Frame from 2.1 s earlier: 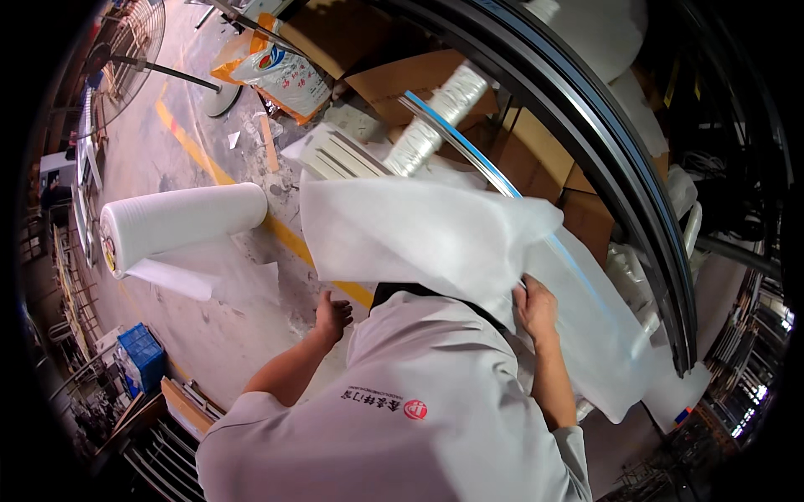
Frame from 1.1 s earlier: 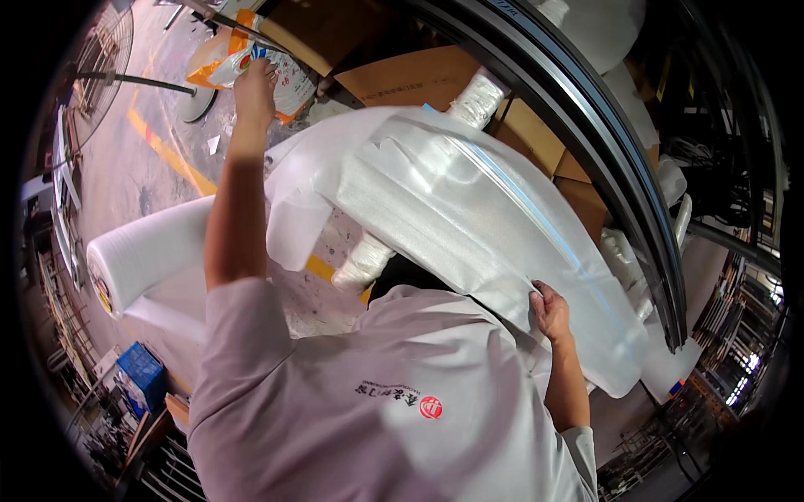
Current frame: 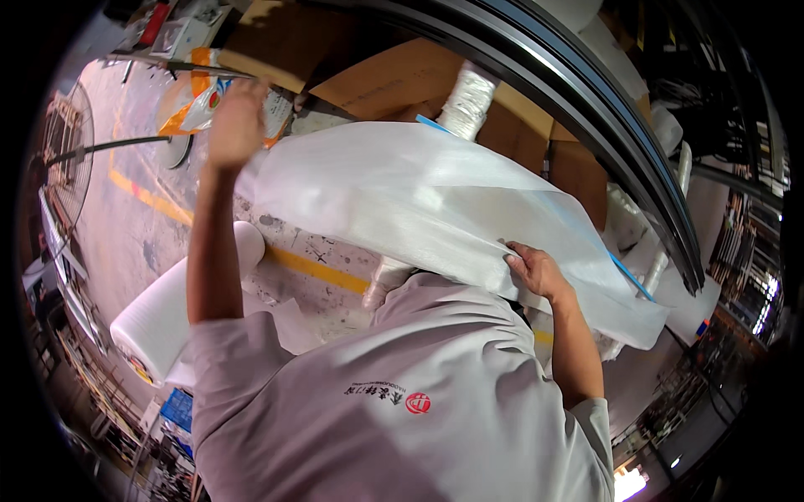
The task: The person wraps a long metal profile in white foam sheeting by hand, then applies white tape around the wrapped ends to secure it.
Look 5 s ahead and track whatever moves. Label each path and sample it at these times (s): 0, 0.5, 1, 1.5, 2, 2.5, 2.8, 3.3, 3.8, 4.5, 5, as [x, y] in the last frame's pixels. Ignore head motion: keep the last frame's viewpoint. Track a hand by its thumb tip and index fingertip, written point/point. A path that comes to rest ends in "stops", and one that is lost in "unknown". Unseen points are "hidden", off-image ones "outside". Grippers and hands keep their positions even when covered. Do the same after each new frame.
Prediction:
white foam sheet: [452, 213] [467, 230] [472, 229] [528, 245] [528, 245] [528, 245] [528, 245] [533, 234] [517, 230] [504, 214] [503, 214]
long metal profile with blue strip: [540, 201] [540, 201] [538, 183] [588, 186] [590, 224] [573, 291] [553, 298] [540, 275] [546, 285] [545, 281] [531, 281]
left hand: [257, 120]/[266, 99] [400, 203]/[381, 201] [359, 180]/[365, 167] [349, 116]/[345, 103] [450, 173]/[451, 156] [358, 228]/[351, 219] [374, 249]/[362, 243] [512, 223]/[511, 200] [530, 244]/[514, 236] [529, 220]/[520, 214] [557, 242]/[556, 235]
right hand: [509, 258]/[510, 245] [506, 257]/[509, 242] [544, 198]/[552, 194] [604, 209]/[610, 213] [565, 215]/[567, 214] [588, 305]/[589, 307] [560, 310]/[564, 310] [557, 301]/[561, 298] [560, 305]/[562, 305] [563, 305]/[567, 306] [546, 310]/[559, 302]

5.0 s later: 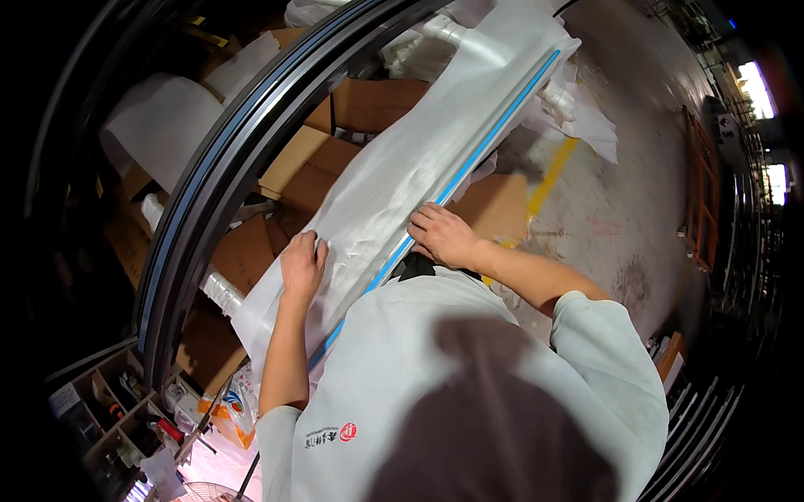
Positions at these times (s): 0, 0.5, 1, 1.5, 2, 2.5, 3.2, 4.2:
white foam sheet: [389, 201] [373, 223] [373, 223] [355, 227] [354, 224] [363, 236] [367, 248] [366, 262]
long metal profile with blue strip: [421, 226] [407, 257] [392, 268] [386, 268] [386, 268] [386, 268] [386, 268] [386, 300]
left hand: [324, 244]/[316, 244] [342, 362]/[326, 352] [316, 380]/[305, 377] [270, 370]/[263, 363] [242, 347]/[241, 343] [251, 351]/[243, 341] [265, 364]/[260, 356] [251, 342]/[252, 335]
right hand: [417, 251]/[414, 231] [432, 229]/[427, 217] [437, 219]/[429, 211] [308, 230]/[283, 208] [308, 273]/[305, 257] [337, 318]/[329, 286] [334, 321]/[337, 292] [331, 339]/[324, 304]

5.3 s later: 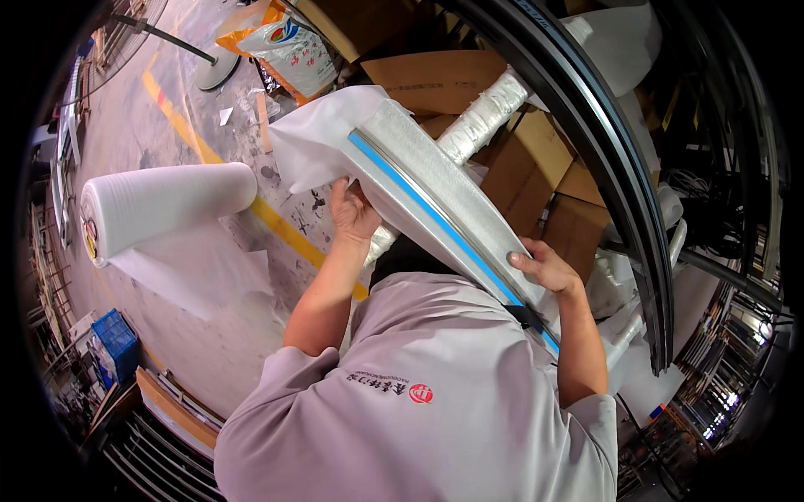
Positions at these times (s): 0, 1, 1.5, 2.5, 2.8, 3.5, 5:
white foam sheet: [452, 207] [437, 221] [501, 270] [541, 262] [545, 294] [570, 353] [558, 340]
long metal profile with blue strip: [471, 251] [463, 250] [472, 277] [517, 250] [513, 282] [520, 329] [515, 309]
bundle of beige metal profiles: [477, 232] [469, 237] [509, 272] [536, 255] [535, 286] [569, 349] [562, 339]
left hand: [346, 176]/[358, 164] [321, 199]/[331, 190] [322, 215]/[332, 216] [419, 204]/[427, 197] [461, 250]/[467, 241] [561, 327]/[568, 321] [566, 381]/[569, 376]
right hand: [508, 257]/[502, 247] [488, 246]/[488, 243] [506, 276]/[521, 271] [516, 406]/[511, 404] [550, 410]/[545, 408] [595, 392]/[594, 382] [589, 398]/[588, 386]

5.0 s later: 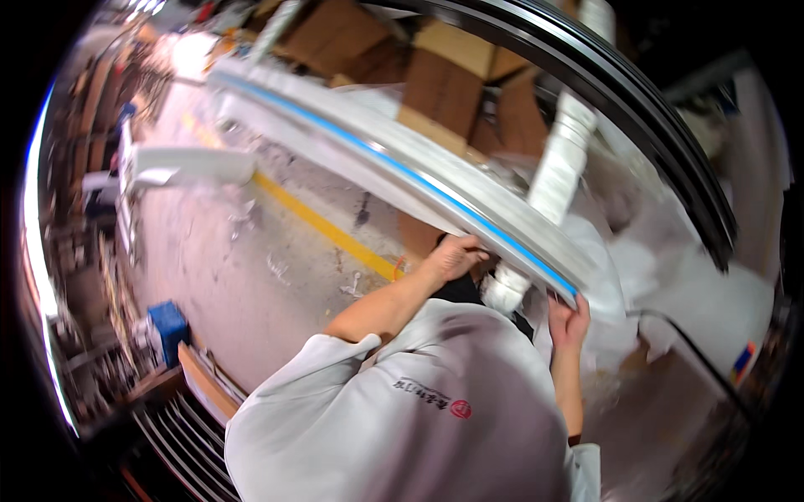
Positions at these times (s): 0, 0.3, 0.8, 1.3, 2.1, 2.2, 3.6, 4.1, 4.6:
white foam sheet: [408, 157] [405, 146] [432, 159] [466, 188] [458, 194] [458, 194] [414, 150] [385, 117] [316, 111]
long metal profile with blue strip: [408, 173] [407, 161] [432, 187] [461, 202] [444, 195] [443, 195] [397, 152] [360, 109] [279, 105]
bundle of beige metal profiles: [415, 154] [417, 147] [438, 168] [476, 179] [452, 178] [451, 178] hidden hidden hidden
left hand: [481, 242]/[484, 232] [487, 227]/[493, 223] [476, 215]/[477, 212] [476, 207]/[477, 203] [479, 220]/[479, 214] [479, 220]/[479, 215] [430, 249]/[433, 258] [316, 201]/[323, 204] [294, 149]/[302, 152]
right hand: [575, 297]/[572, 278] [588, 285]/[584, 273] [605, 234]/[599, 216] [608, 223]/[600, 207] [574, 331]/[561, 332] [575, 330]/[562, 331] [526, 248]/[547, 199] [508, 226]/[534, 166] [298, 123]/[293, 82]

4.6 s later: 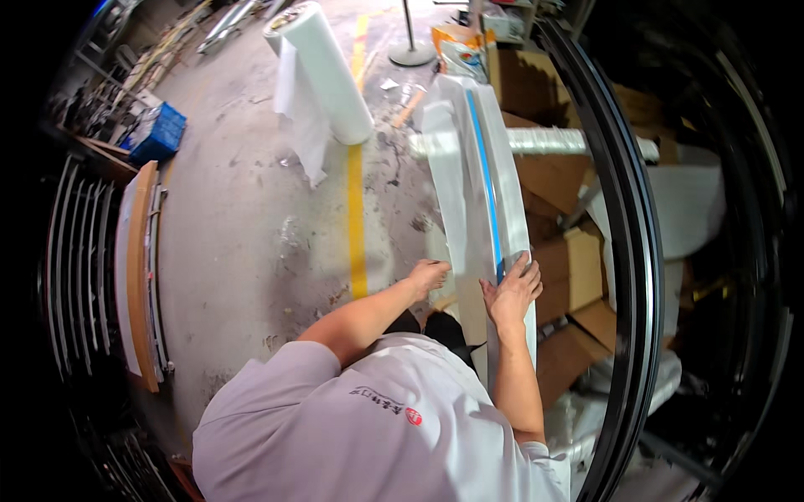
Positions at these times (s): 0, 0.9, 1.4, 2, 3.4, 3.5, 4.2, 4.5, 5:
white foam sheet: [490, 245] [496, 191] [493, 201] [489, 203] [506, 369] stops
long metal profile with blue strip: [496, 245] [503, 283] [504, 305] [497, 271] hidden hidden [497, 397] stops
small white tape roll: hidden hidden hidden hidden outside outside [442, 7] [409, 20] [376, 102]
left hand: [449, 265]/[449, 270] [461, 195]/[460, 203] [431, 211]/[427, 218] [422, 128]/[427, 139] [367, 61]/[369, 63] [374, 60]/[376, 63] [432, 10]/[445, 13] [401, 40]/[421, 45] [373, 98]/[387, 110]
right hand: [487, 281]/[528, 254] [480, 217]/[525, 191] [487, 215]/[527, 188] [468, 153]/[508, 131] outside outside [440, 5]/[449, 5] [411, 45]/[419, 46] [376, 101]/[379, 107]

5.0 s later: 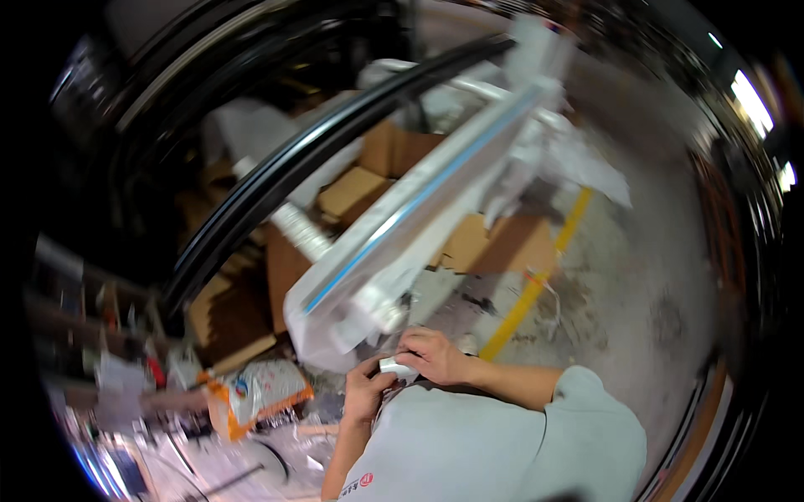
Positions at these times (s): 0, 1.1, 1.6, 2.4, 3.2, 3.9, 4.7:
white foam sheet: [408, 220] [408, 220] [408, 220] [408, 220] [408, 220] [408, 220] [533, 117]
long metal profile with blue strip: [415, 205] [415, 205] [415, 205] [415, 205] [415, 205] [415, 205] [536, 117]
small white tape roll: [398, 366] [592, 130] [577, 110] [567, 99] [562, 104] [571, 84] hidden
left hand: [393, 376]/[394, 358] [585, 155]/[579, 145] [574, 114]/[575, 99] [567, 98]/[566, 104] [559, 107]/[561, 114] [522, 73]/[519, 77] [533, 107]/[533, 113]
right hand: [402, 358]/[405, 353] [598, 144]/[600, 145] [579, 110]/[582, 111] [577, 94]/[575, 90] [560, 114]/[559, 102] [564, 104]/[575, 92] [527, 114]/[523, 115]

